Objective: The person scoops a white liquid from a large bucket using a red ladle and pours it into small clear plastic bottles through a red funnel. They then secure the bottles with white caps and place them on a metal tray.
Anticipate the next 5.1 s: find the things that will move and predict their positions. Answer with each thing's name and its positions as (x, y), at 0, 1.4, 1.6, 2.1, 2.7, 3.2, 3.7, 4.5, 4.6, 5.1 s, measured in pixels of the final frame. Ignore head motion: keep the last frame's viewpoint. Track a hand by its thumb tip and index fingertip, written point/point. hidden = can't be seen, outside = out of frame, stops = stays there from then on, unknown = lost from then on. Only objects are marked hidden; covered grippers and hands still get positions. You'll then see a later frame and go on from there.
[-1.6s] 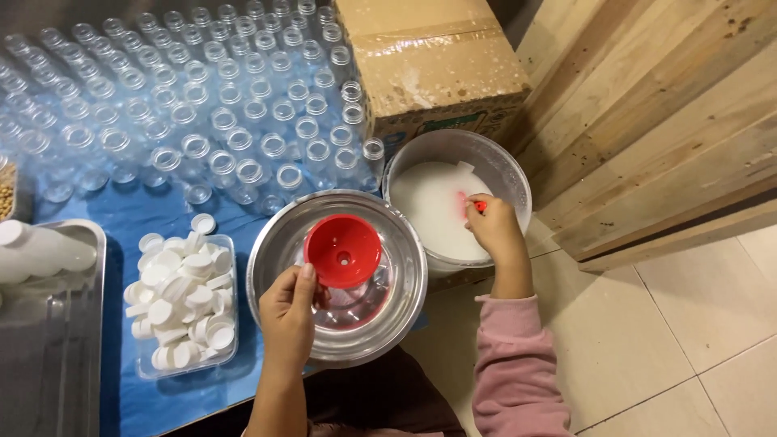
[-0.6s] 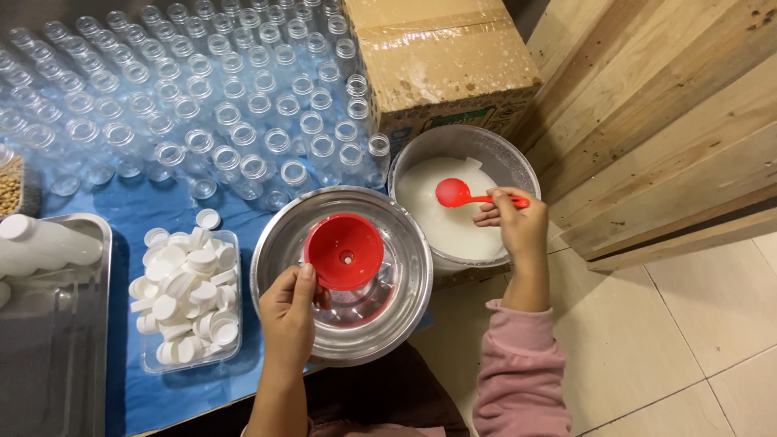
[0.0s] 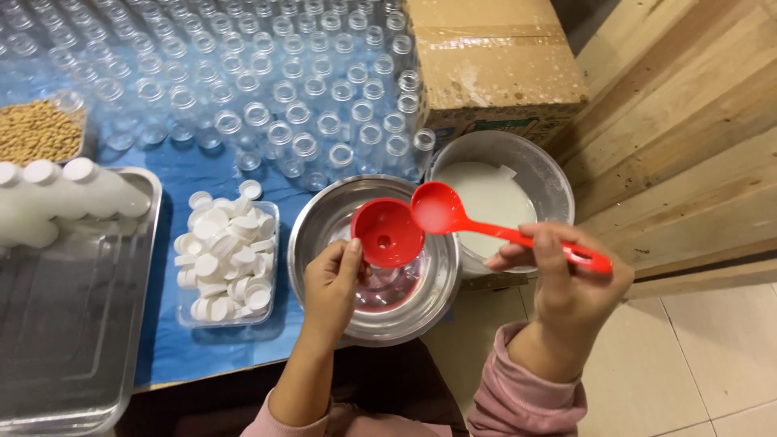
red plastic ladle: (486, 228) (433, 251) (496, 227) (502, 209) (500, 207) (510, 207) (475, 231) (441, 243) (447, 239) (487, 231)
right hand: (539, 230)/(523, 229) (467, 302)/(461, 289) (537, 265)/(523, 256) (500, 207)/(492, 205) (506, 203)/(502, 205) (539, 208)/(526, 208) (524, 241)/(505, 245) (473, 281)/(465, 273) (483, 287)/(475, 274) (520, 269)/(505, 268)

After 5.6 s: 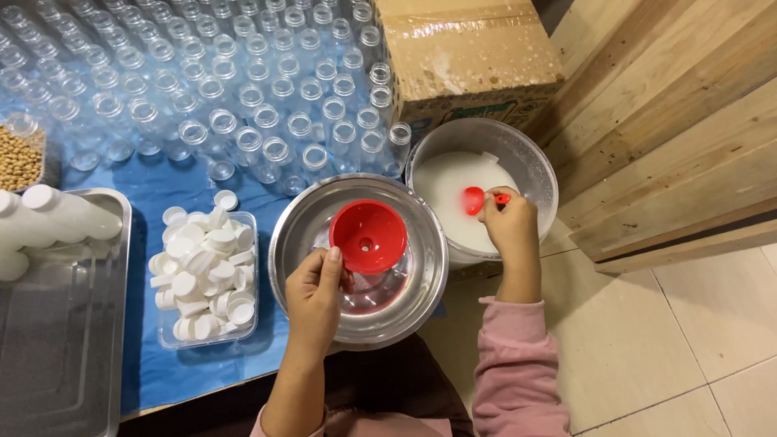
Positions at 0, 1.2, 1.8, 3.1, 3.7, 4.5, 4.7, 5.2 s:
red plastic ladle: (484, 199) (488, 196) (412, 255) (511, 202) (500, 195) (495, 190) (504, 190) (482, 211)
right hand: (487, 198)/(484, 198) (521, 192)/(511, 196) (446, 274)/(437, 268) (533, 197)/(527, 199) (495, 188)/(487, 197) (513, 183)/(508, 182) (530, 182)/(519, 186) (536, 209)/(509, 207)

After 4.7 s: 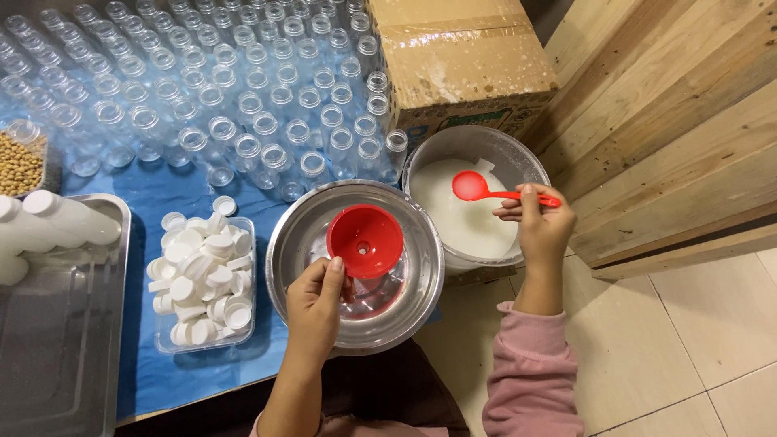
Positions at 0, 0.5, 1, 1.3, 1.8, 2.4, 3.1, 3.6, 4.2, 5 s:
red plastic ladle: (501, 194) (479, 214) (414, 261) (410, 258) (420, 239) (483, 211) (475, 196) (476, 199) (493, 200) (410, 268)
right hand: (527, 187)/(516, 191) (531, 212)/(506, 210) (451, 280)/(439, 264) (443, 277)/(433, 267) (467, 279)/(457, 260) (530, 246)/(519, 233) (483, 195)/(476, 195) (480, 199)/(476, 196) (521, 197)/(511, 198) (437, 284)/(433, 276)

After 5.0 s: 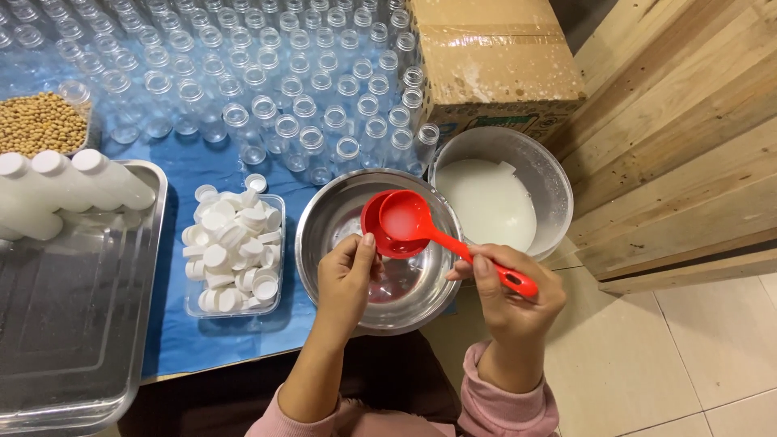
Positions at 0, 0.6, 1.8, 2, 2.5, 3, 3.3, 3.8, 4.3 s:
red plastic ladle: (450, 243) (456, 231) (520, 210) (534, 198) (488, 168) (503, 182) (510, 180) (519, 193) (459, 236)
right hand: (476, 259)/(471, 253) (483, 260)/(479, 253) (526, 205)/(520, 206) (533, 196)/(527, 201) (507, 169)/(499, 164) (518, 172)/(510, 173) (532, 170)/(521, 173) (575, 180)/(554, 194) (503, 243)/(486, 244)

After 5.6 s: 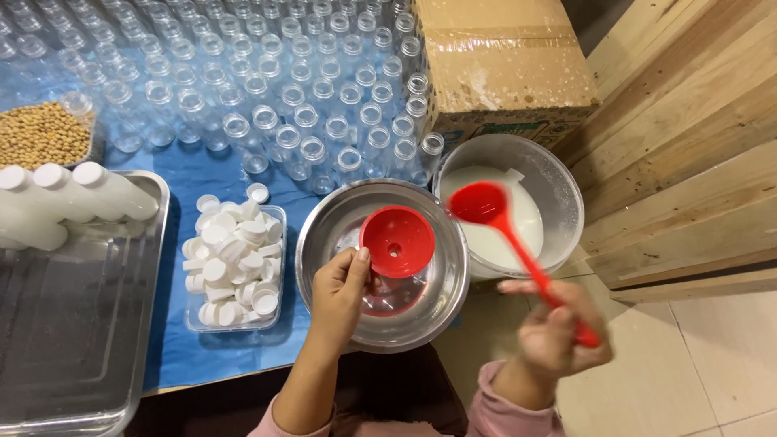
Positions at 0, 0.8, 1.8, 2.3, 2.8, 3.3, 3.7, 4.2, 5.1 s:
red plastic ladle: (518, 249) (492, 215) (510, 212) (519, 218) (447, 268) (442, 268) (455, 255) (453, 269) (535, 190)
right hand: (567, 309)/(545, 296) (503, 212)/(496, 218) (532, 202)/(523, 209) (572, 215)/(550, 220) (483, 283)/(477, 277) (476, 299)/(472, 287) (492, 300)/(491, 287) (493, 332)/(487, 307) (546, 175)/(530, 192)

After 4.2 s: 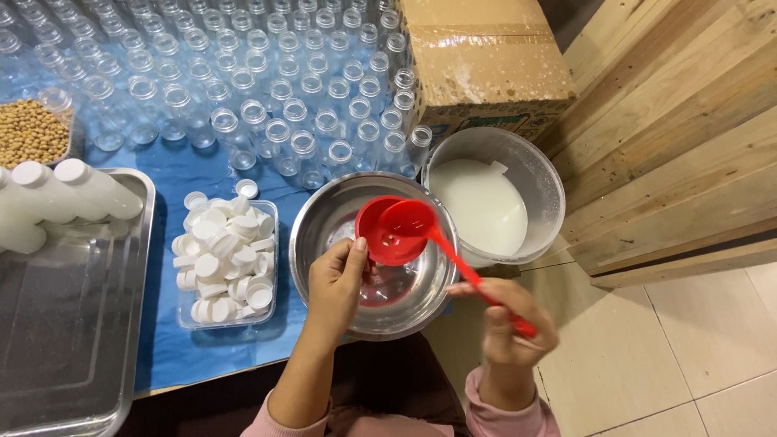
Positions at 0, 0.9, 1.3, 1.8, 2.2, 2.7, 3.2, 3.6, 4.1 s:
red plastic ladle: (449, 251) (519, 180) (475, 169) (488, 181) (490, 184) (498, 183) (521, 187) (483, 223) (441, 246)
right hand: (491, 309)/(484, 286) (529, 165)/(515, 182) (490, 164)/(484, 165) (500, 168)/(496, 173) (502, 170)/(499, 175) (519, 167)/(509, 174) (568, 170)/(548, 181) (542, 212)/(516, 221) (467, 258)/(463, 251)

